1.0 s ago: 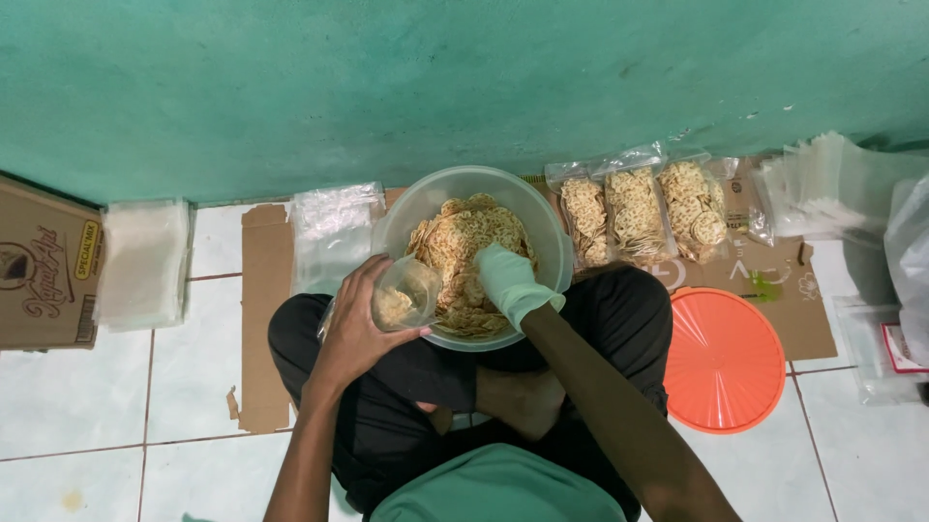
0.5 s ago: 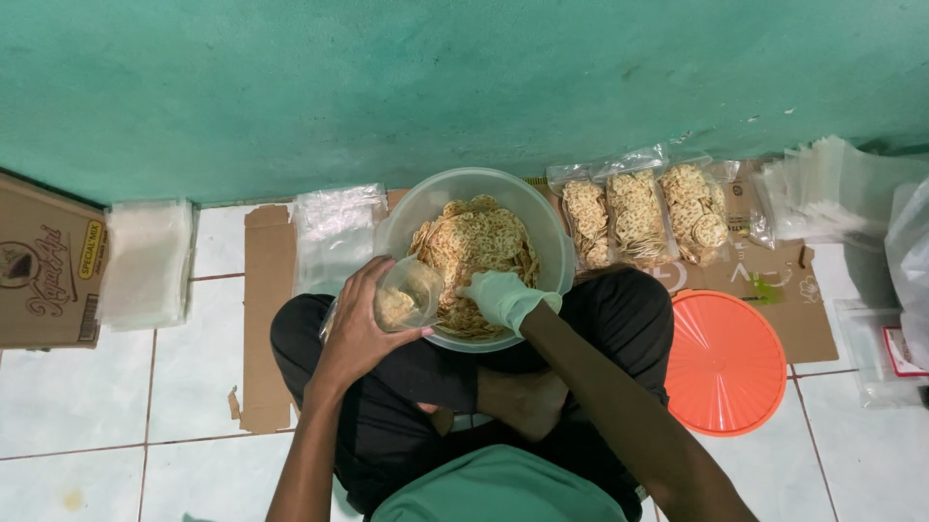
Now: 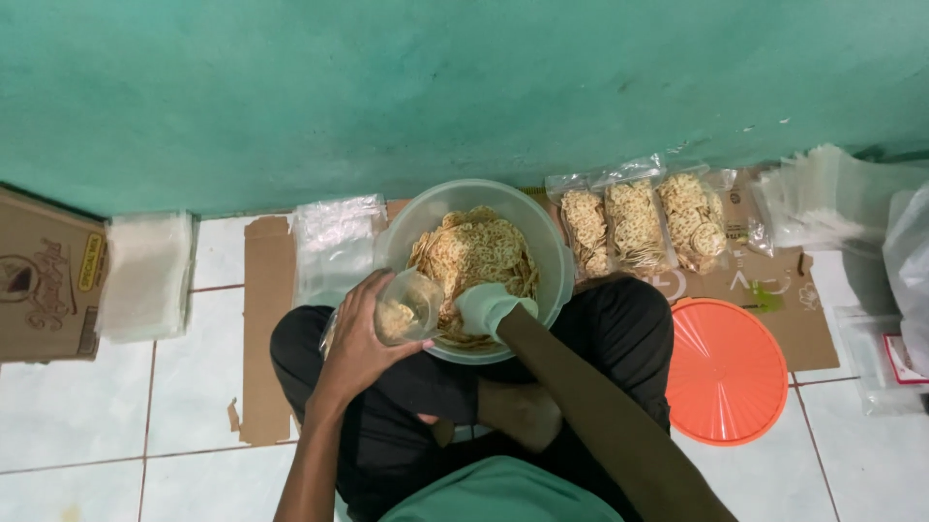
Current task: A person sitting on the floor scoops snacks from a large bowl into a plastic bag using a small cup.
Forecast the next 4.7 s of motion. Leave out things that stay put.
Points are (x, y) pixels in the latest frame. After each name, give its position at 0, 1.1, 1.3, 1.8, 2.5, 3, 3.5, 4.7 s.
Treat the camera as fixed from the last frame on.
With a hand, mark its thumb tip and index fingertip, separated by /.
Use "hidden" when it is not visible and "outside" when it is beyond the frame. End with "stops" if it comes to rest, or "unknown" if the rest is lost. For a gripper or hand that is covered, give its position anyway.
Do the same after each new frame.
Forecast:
left hand: (428, 344)/(396, 274) (427, 344)/(394, 277) (428, 345)/(394, 276) (422, 339)/(391, 273) (413, 326)/(390, 257) (409, 328)/(384, 261) (409, 332)/(384, 261) (419, 334)/(385, 269)
right hand: (464, 328)/(461, 312) (464, 310)/(479, 313) (460, 313)/(475, 319) (461, 280)/(459, 281) (407, 285)/(412, 275) (470, 275)/(473, 273) (441, 283)/(440, 282) (387, 315)/(388, 307)

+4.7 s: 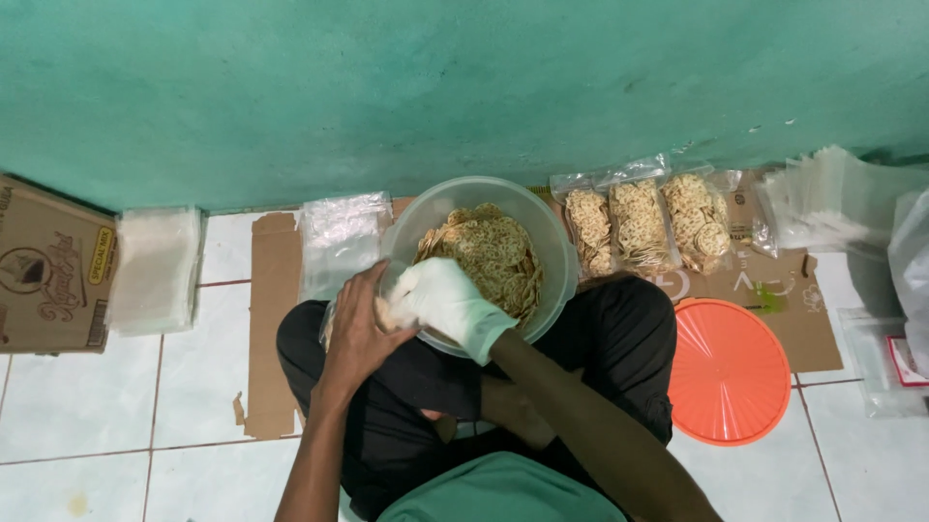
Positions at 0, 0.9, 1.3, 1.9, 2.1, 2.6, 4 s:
clear plastic bag of chips: (386, 306) (409, 263) (458, 243) (474, 275) (481, 267) (479, 275) (476, 265)
left hand: (422, 327)/(389, 262) (456, 303)/(385, 210) (418, 244)/(412, 188) (453, 276)/(451, 263) (456, 273)/(454, 263) (461, 276)/(460, 267) (443, 270)/(434, 245)
right hand: (390, 308)/(392, 300) (426, 323)/(429, 286) (472, 268)/(491, 242) (504, 290)/(516, 273) (496, 285)/(507, 276) (500, 286)/(507, 270) (499, 286)/(508, 269)

